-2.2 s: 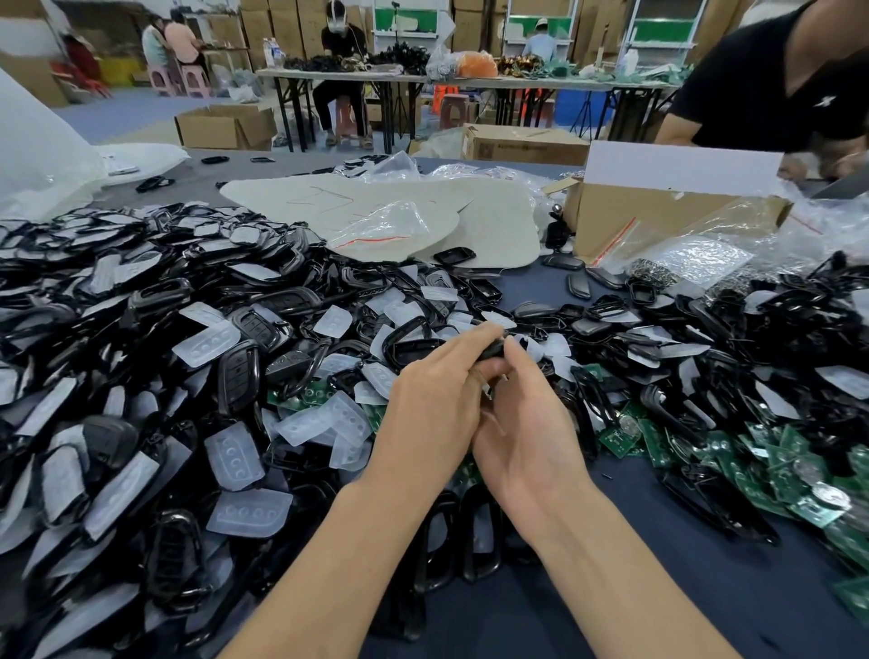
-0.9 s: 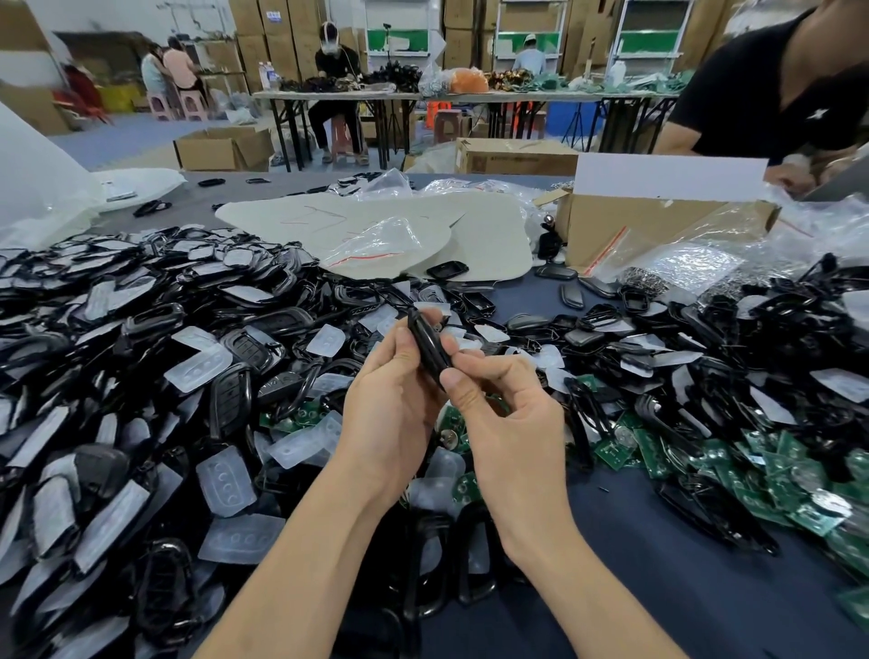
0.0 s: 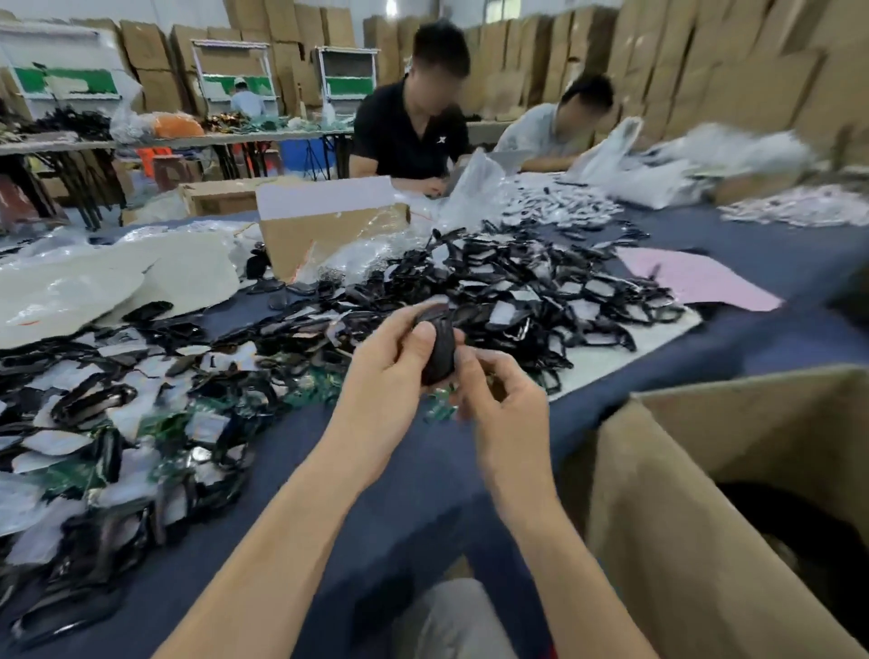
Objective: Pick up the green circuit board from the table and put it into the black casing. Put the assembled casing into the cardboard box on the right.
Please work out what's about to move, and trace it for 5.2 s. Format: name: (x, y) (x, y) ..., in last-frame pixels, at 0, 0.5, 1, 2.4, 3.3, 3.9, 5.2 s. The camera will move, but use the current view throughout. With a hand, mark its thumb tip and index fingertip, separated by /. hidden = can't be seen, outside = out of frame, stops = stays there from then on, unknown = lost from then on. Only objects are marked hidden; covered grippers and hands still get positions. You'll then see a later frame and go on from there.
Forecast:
black key fob: (437, 351) outside hidden hidden hidden hidden hidden
green circuit board: hidden hidden hidden (218, 373) (169, 359) (192, 332) (207, 338)
left hand: (424, 324)/(448, 307) outside (460, 392)/(467, 372) (237, 427)/(242, 390) (176, 358)/(184, 349) (173, 343)/(168, 333) (194, 345)/(204, 337)

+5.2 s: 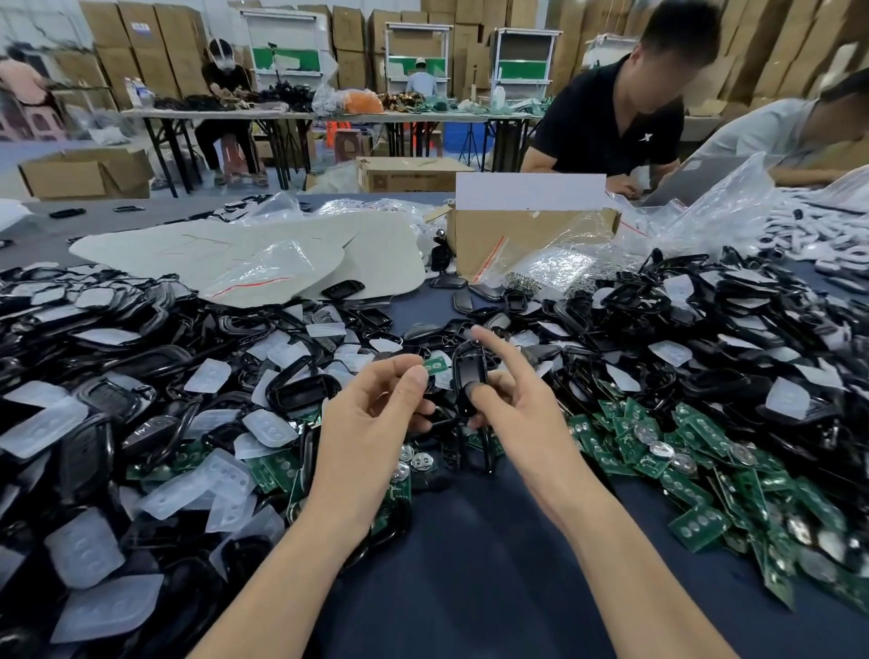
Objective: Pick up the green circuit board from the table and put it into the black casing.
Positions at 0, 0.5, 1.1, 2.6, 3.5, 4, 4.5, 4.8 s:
green circuit board: (433, 365) (438, 387) (430, 385) (436, 383) (271, 356) (276, 375) stops
black casing half: (470, 376) (467, 387) (442, 387) (439, 387) (280, 352) (283, 371) stops
black casing cover with button pad: hidden hidden hidden hidden hidden hidden (98, 353) (100, 307)
left hand: (421, 373)/(427, 362) (430, 391)/(431, 374) (418, 376)/(422, 368) (429, 381)/(427, 371) (63, 298)/(77, 328) (125, 330)/(90, 332) (120, 350)/(64, 352) (99, 294)/(68, 300)
right hand: (468, 385)/(468, 327) (467, 386)/(458, 357) (448, 392)/(425, 355) (437, 385)/(426, 366) (290, 327)/(258, 331) (286, 341)/(257, 346) (287, 341)/(258, 345) (290, 338)/(263, 343)

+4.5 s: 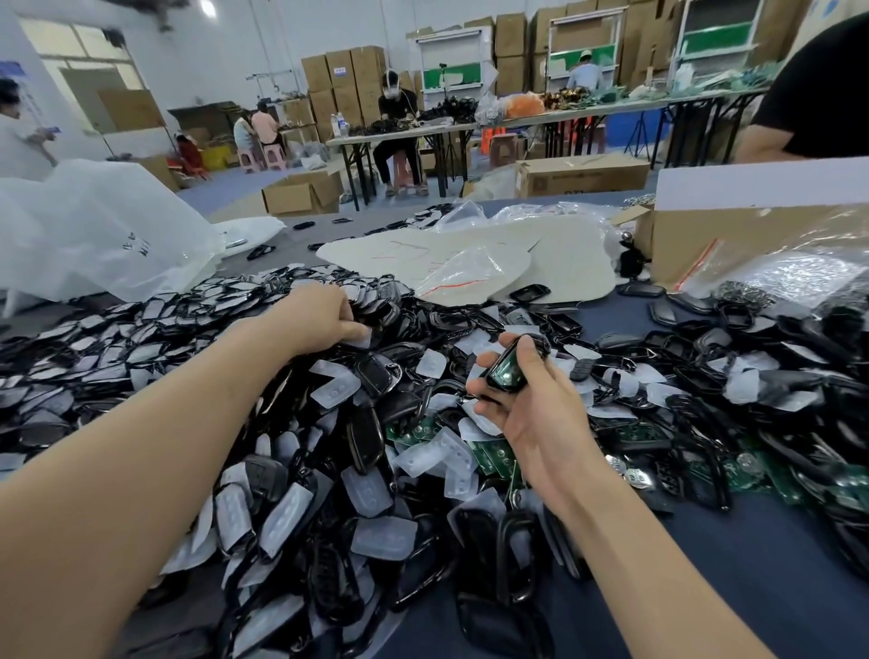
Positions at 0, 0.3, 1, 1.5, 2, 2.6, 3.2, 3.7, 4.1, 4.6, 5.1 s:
green circuit board: (506, 370) (512, 370) (687, 404) (681, 401) (650, 411) (658, 403) (643, 410) (647, 415) (636, 411) hidden hidden
black casing half: (513, 365) (516, 367) (685, 402) (676, 401) (649, 410) (658, 400) (648, 405) (652, 410) (642, 408) (648, 399) (640, 395)
black casing cover with button pad: (358, 336) (369, 300) (636, 390) (623, 385) (577, 357) (600, 378) (622, 384) (627, 384) (622, 379) (640, 385) (631, 393)
left hand: (372, 335)/(339, 332) (370, 290)/(351, 293) (629, 382)/(625, 399) (623, 390)/(630, 376) (574, 368)/(587, 353) (605, 390)/(600, 383) (633, 406)/(623, 367) (635, 412)/(617, 347) (623, 411)/(611, 337) (638, 418)/(638, 343) (642, 430)/(604, 353)
right hand: (518, 339)/(492, 340) (523, 337)/(497, 339) (655, 382)/(642, 403) (642, 382)/(635, 419) (632, 415)/(625, 385) (666, 390)/(666, 379) (634, 396)/(632, 384) (637, 399)/(649, 393) (645, 390)/(616, 372) (649, 390)/(631, 371) (621, 402)/(614, 384)

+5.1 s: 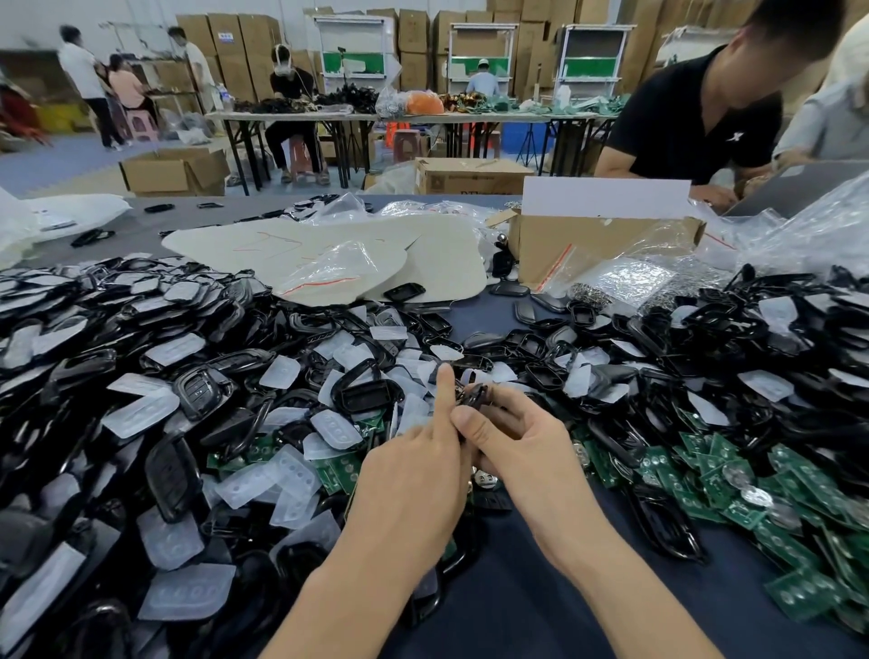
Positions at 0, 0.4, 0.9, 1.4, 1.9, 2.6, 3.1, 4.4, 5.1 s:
black casing cover with button pad: (466, 398) (468, 398) (467, 405) (468, 407) (483, 388) (470, 400) (470, 397) (460, 401) (459, 401)
left hand: (475, 435)/(442, 358) (460, 422)/(443, 359) (484, 420)/(457, 369) (469, 428)/(480, 383) (454, 383)/(497, 397) (443, 406)/(468, 384) (446, 403)/(465, 380) (442, 419)/(476, 378) (442, 421)/(476, 379)
right hand: (454, 408)/(453, 389) (450, 402)/(453, 378) (484, 380)/(453, 389) (481, 388)/(456, 393) (478, 391)/(472, 356) (473, 407)/(462, 388) (473, 403)/(462, 384) (472, 398)/(439, 391) (469, 399)/(438, 392)

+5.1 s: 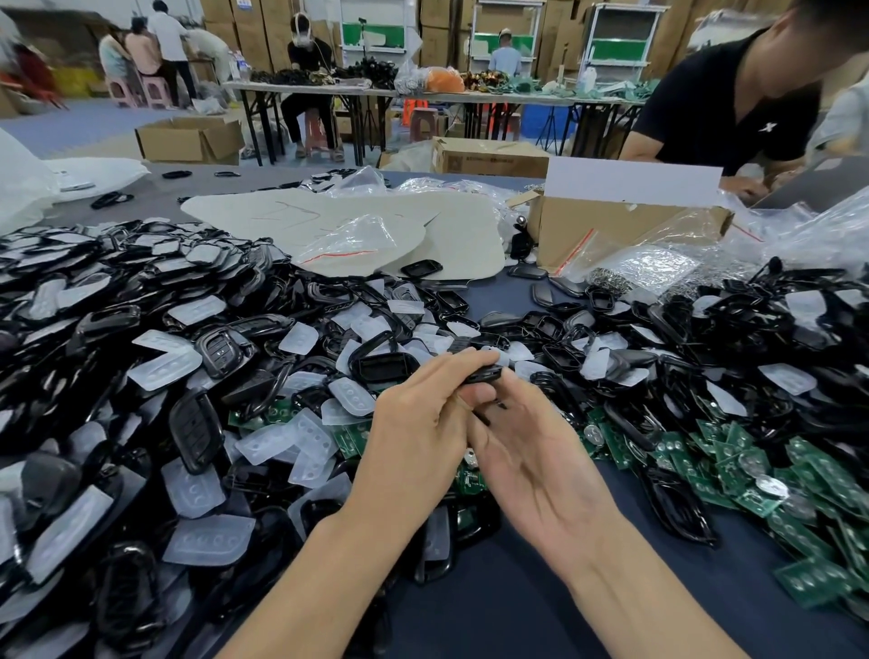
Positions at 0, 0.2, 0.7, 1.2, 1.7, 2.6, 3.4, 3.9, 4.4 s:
black casing half: (482, 376) (488, 377) (488, 380) (487, 381) (496, 383) (457, 392) (447, 400) (454, 394) (469, 382)
black casing cover with button pad: (482, 372) (488, 373) (488, 378) (487, 378) (496, 381) (449, 392) (440, 400) (446, 394) (465, 381)
left hand: (463, 392)/(499, 351) (471, 378)/(503, 352) (452, 396)/(499, 361) (492, 387)/(501, 353) (469, 396)/(514, 367) (444, 342)/(480, 350) (441, 362)/(468, 355) (441, 347)/(472, 356) (443, 347)/(481, 350)
right hand: (492, 370)/(462, 361) (496, 372)/(464, 364) (490, 379)/(460, 372) (498, 378)/(465, 379) (465, 399)/(467, 355) (466, 398)/(456, 343) (445, 417)/(444, 355) (451, 419)/(451, 351) (479, 405)/(472, 354)

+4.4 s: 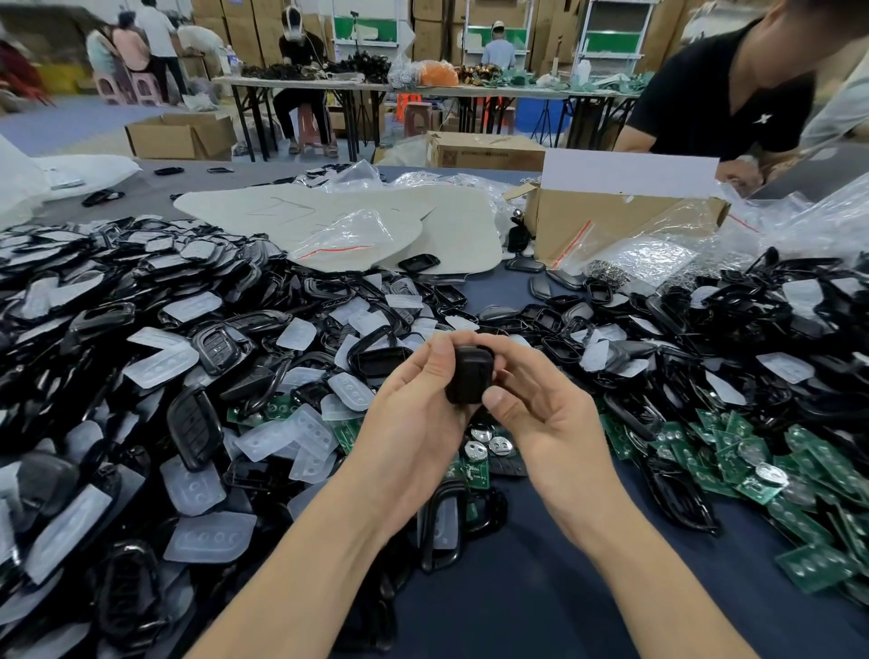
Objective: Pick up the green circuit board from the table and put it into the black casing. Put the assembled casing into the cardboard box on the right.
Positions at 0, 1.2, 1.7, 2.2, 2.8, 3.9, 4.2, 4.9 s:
black casing half: (470, 374) outside hidden hidden hidden hidden hidden hidden
black casing cover with button pad: (466, 374) outside hidden hidden hidden hidden hidden hidden
black casing half: hidden hidden hidden hidden hidden (491, 320) (539, 341) (507, 341)
left hand: (443, 339)/(481, 342) outside unknown
right hand: (480, 398)/(473, 346) outside unknown

